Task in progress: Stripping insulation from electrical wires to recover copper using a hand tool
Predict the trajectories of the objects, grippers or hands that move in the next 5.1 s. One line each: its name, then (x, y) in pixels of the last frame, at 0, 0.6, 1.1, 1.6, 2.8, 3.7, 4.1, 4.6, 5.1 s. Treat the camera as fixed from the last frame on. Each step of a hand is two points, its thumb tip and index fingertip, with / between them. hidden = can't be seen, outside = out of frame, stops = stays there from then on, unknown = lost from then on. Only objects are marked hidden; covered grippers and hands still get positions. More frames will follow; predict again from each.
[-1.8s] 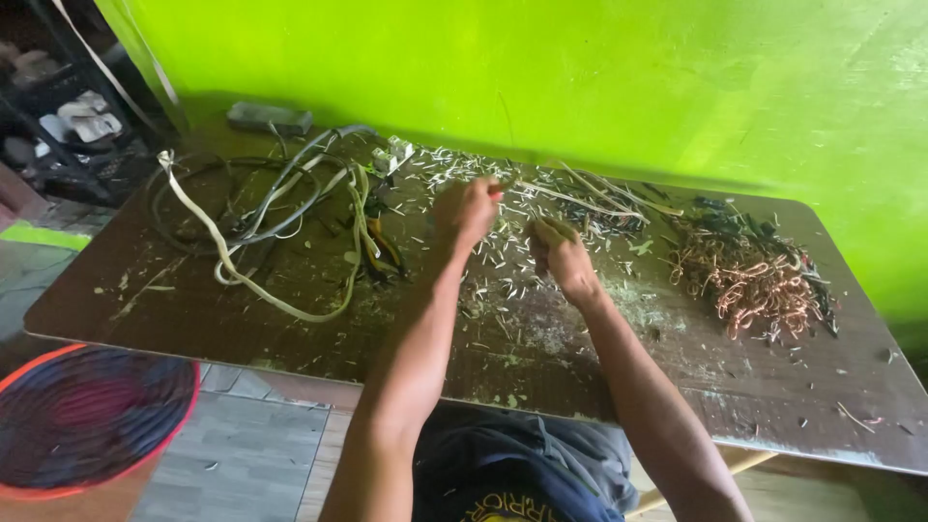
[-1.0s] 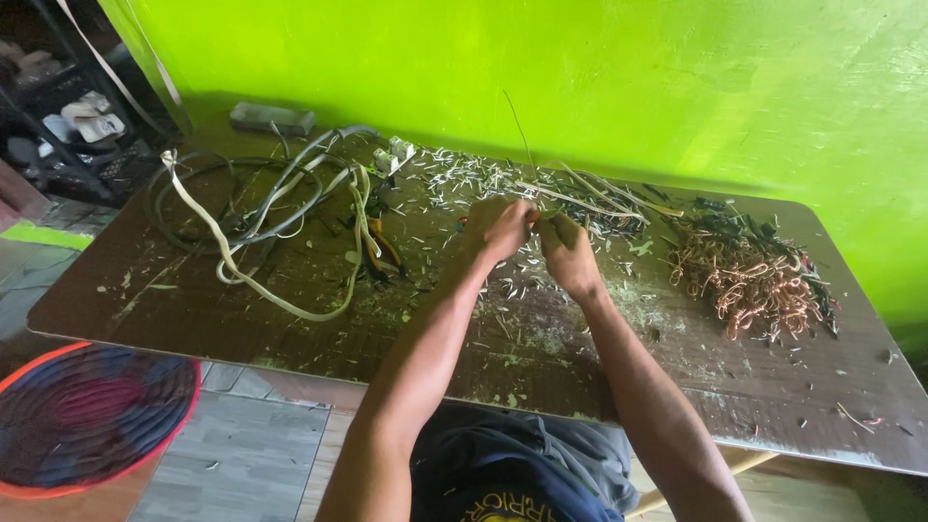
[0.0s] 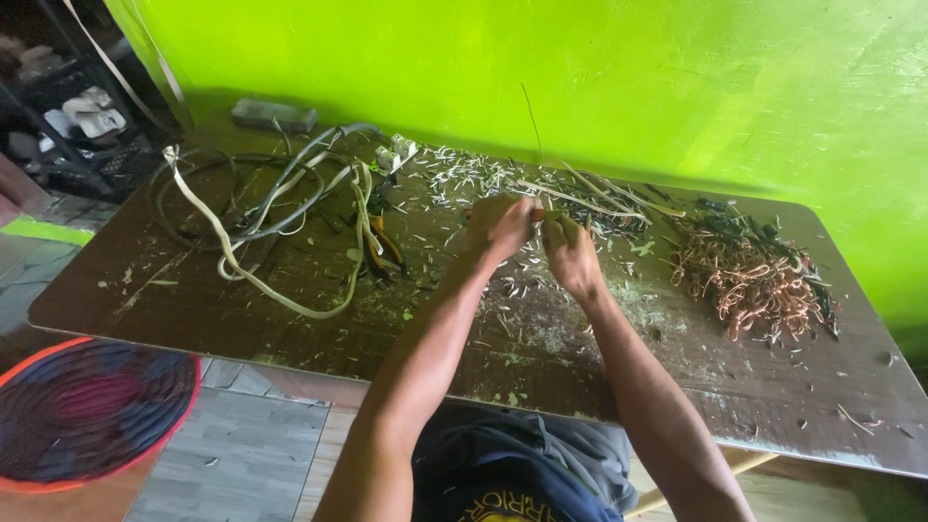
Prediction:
red-handled utility knife: (535, 213) (521, 204) (515, 200) (530, 211) (526, 207) (534, 207) (536, 208) (527, 207) (498, 191)
thin partly stripped wire: (541, 164) (529, 164) (533, 162) (532, 162) (517, 167) (533, 159) (528, 162) (534, 176) (532, 161)
left hand: (538, 205)/(528, 226) (516, 205)/(511, 217) (513, 206)/(520, 209) (520, 224)/(529, 220) (519, 189)/(515, 221) (524, 197)/(541, 211) (521, 189)/(537, 199) (523, 201)/(521, 202) (495, 197)/(501, 199)
right hand: (551, 228)/(541, 247) (548, 227)/(535, 241) (549, 227)/(538, 262) (551, 221)/(541, 240) (548, 217)/(531, 233) (555, 214)/(539, 228) (551, 216)/(534, 225) (545, 216)/(528, 221) (552, 215)/(541, 234)

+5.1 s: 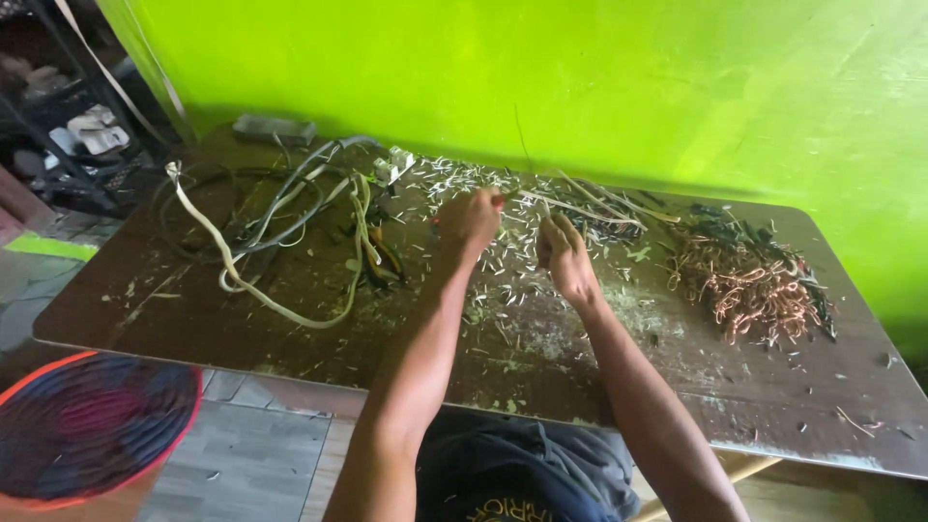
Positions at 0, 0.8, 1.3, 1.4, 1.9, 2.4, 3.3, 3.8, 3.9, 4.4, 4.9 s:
red-handled utility knife: (497, 200) (532, 223) (518, 215) (517, 214) (517, 214) (522, 215) (513, 207) (531, 223) (532, 224) (522, 219) (505, 204)
left hand: (494, 206)/(500, 208) (525, 211)/(525, 239) (510, 200)/(509, 225) (508, 204)/(505, 226) (502, 214)/(503, 231) (513, 211)/(514, 230) (515, 212)/(529, 197) (520, 230)/(533, 229) (519, 233)/(533, 229) (505, 199)/(519, 209) (509, 205)/(512, 205)
right hand: (550, 223)/(539, 242) (537, 230)/(528, 237) (538, 230)/(529, 239) (535, 230)/(528, 241) (539, 233)/(533, 246) (538, 234)/(534, 244) (536, 241)/(529, 243) (540, 234)/(532, 245) stops

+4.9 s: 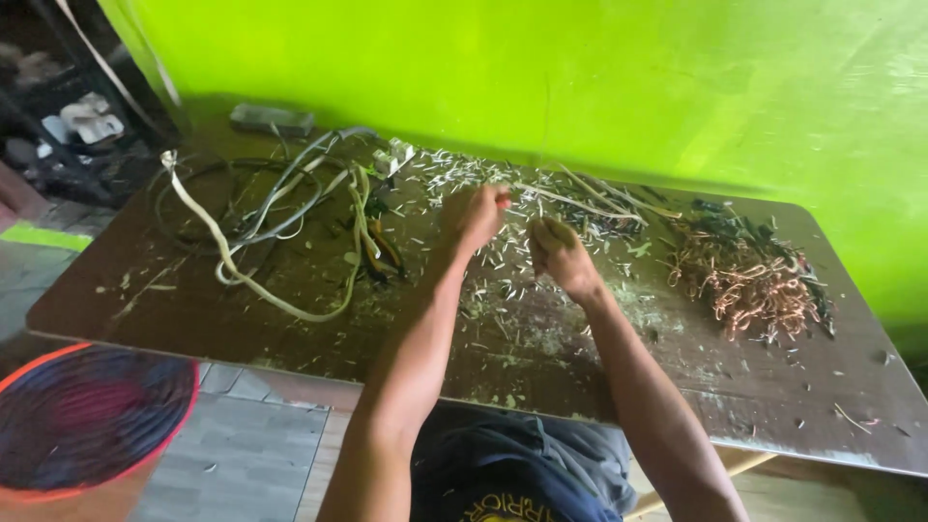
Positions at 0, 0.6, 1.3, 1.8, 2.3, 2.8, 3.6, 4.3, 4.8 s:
red-handled utility knife: (502, 197) (527, 214) (495, 191) (532, 218) (524, 210) (516, 206) (532, 211) (515, 204) (531, 207)
thin partly stripped wire: (541, 165) (539, 162) (537, 162) (545, 161) (533, 164) (534, 161) (529, 157) (510, 162) (525, 161)
left hand: (506, 198)/(509, 199) (518, 199)/(531, 218) (504, 203)/(502, 197) (531, 214)/(523, 228) (517, 195)/(526, 207) (510, 180)/(502, 212) (521, 196)/(524, 223) (507, 187)/(502, 219) (526, 195)/(531, 218)

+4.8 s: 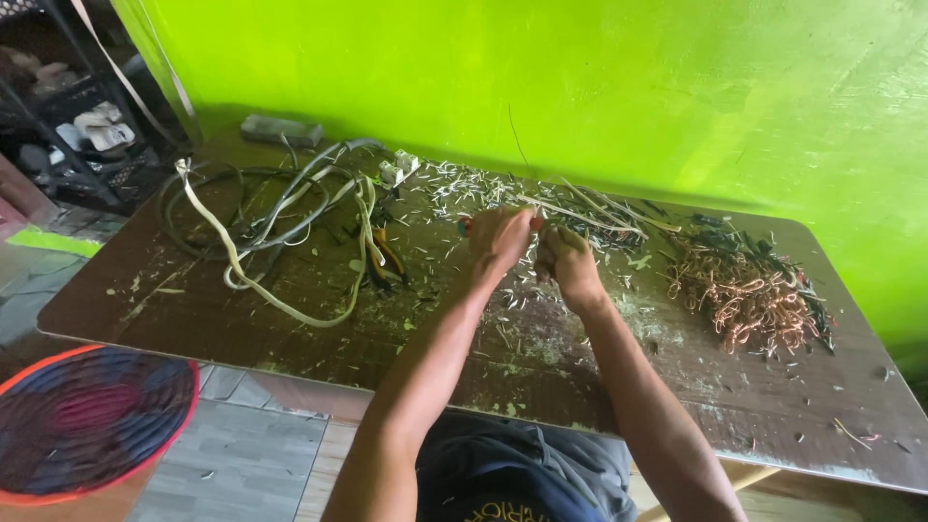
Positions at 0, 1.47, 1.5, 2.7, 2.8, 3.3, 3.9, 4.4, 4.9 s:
red-handled utility knife: (535, 222) (518, 208) (518, 209) (526, 232) (526, 229) (468, 196) (500, 203) (506, 204) (516, 210)
thin partly stripped wire: (529, 177) (513, 173) (514, 173) (527, 183) (528, 183) (528, 172) (499, 181) (508, 180) (550, 171)
left hand: (531, 209)/(535, 232) (515, 213)/(526, 205) (516, 213)/(525, 204) (512, 216)/(526, 225) (511, 207)/(525, 215) (460, 206)/(470, 195) (506, 198)/(500, 207) (514, 196)/(510, 201) (517, 214)/(528, 205)
right hand: (554, 231)/(540, 240) (545, 236)/(532, 244) (545, 236)/(532, 244) (548, 234)/(536, 243) (549, 230)/(536, 239) (545, 234)/(531, 242) (514, 259)/(502, 267) (521, 246)/(512, 262) (544, 236)/(527, 245)

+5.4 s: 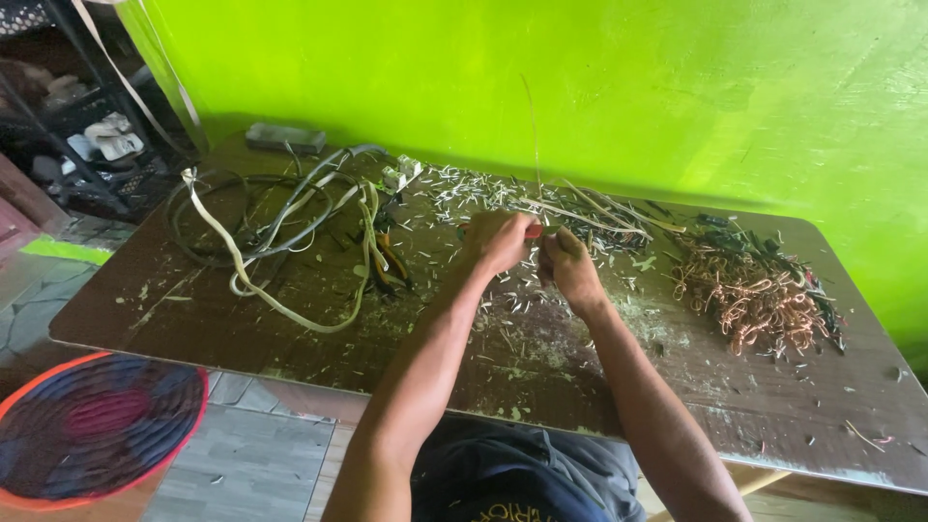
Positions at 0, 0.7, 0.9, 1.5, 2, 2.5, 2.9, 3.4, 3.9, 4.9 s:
red-handled utility knife: (532, 229) (532, 224) (524, 219) (526, 220) (537, 224) (469, 191) (523, 215) (539, 228) (526, 220) (526, 220)
thin partly stripped wire: (538, 171) (541, 166) (530, 164) (542, 163) (541, 182) (518, 172) (536, 176) (548, 167) (533, 184) (531, 189)
left hand: (524, 229)/(534, 237) (518, 208)/(536, 229) (517, 201)/(527, 218) (517, 216)/(532, 219) (527, 208)/(538, 221) (466, 198)/(475, 198) (518, 212)/(529, 224) (531, 214)/(529, 245) (514, 217)/(515, 228) (514, 219)/(514, 234)

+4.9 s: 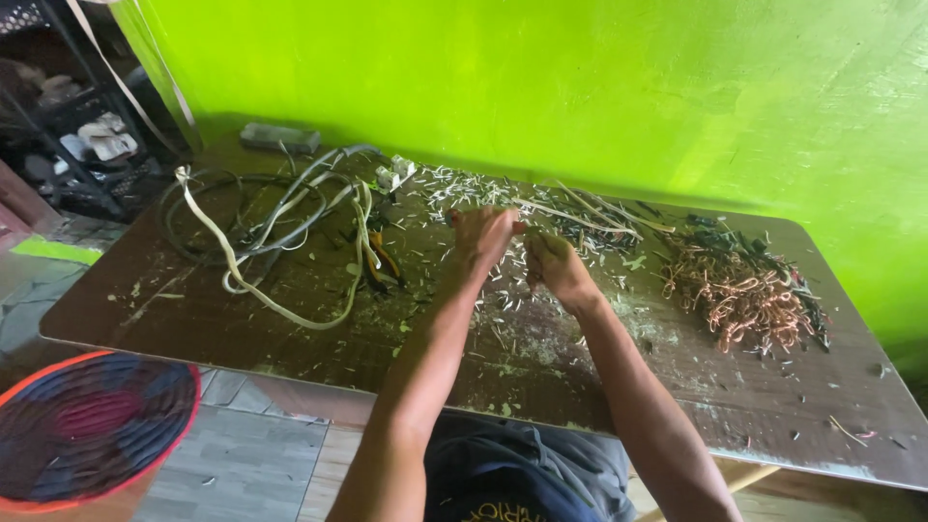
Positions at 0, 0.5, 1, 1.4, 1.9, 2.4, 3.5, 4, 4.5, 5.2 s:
red-handled utility knife: (518, 226) (507, 214) (502, 208) (498, 208) (496, 208) (511, 225) (527, 237) (516, 231) (475, 209) (526, 233)
thin partly stripped wire: (522, 196) (521, 206) (509, 177) (506, 176) (510, 181) (526, 190) (550, 188) (525, 189) (520, 181) (532, 177)
left hand: (506, 224)/(505, 240) (499, 218)/(505, 226) (505, 205)/(512, 194) (515, 199)/(515, 195) (512, 197)/(516, 200) (517, 222)/(526, 218) (524, 234)/(514, 246) (506, 221)/(502, 239) (464, 222)/(468, 223) (514, 224)/(530, 240)

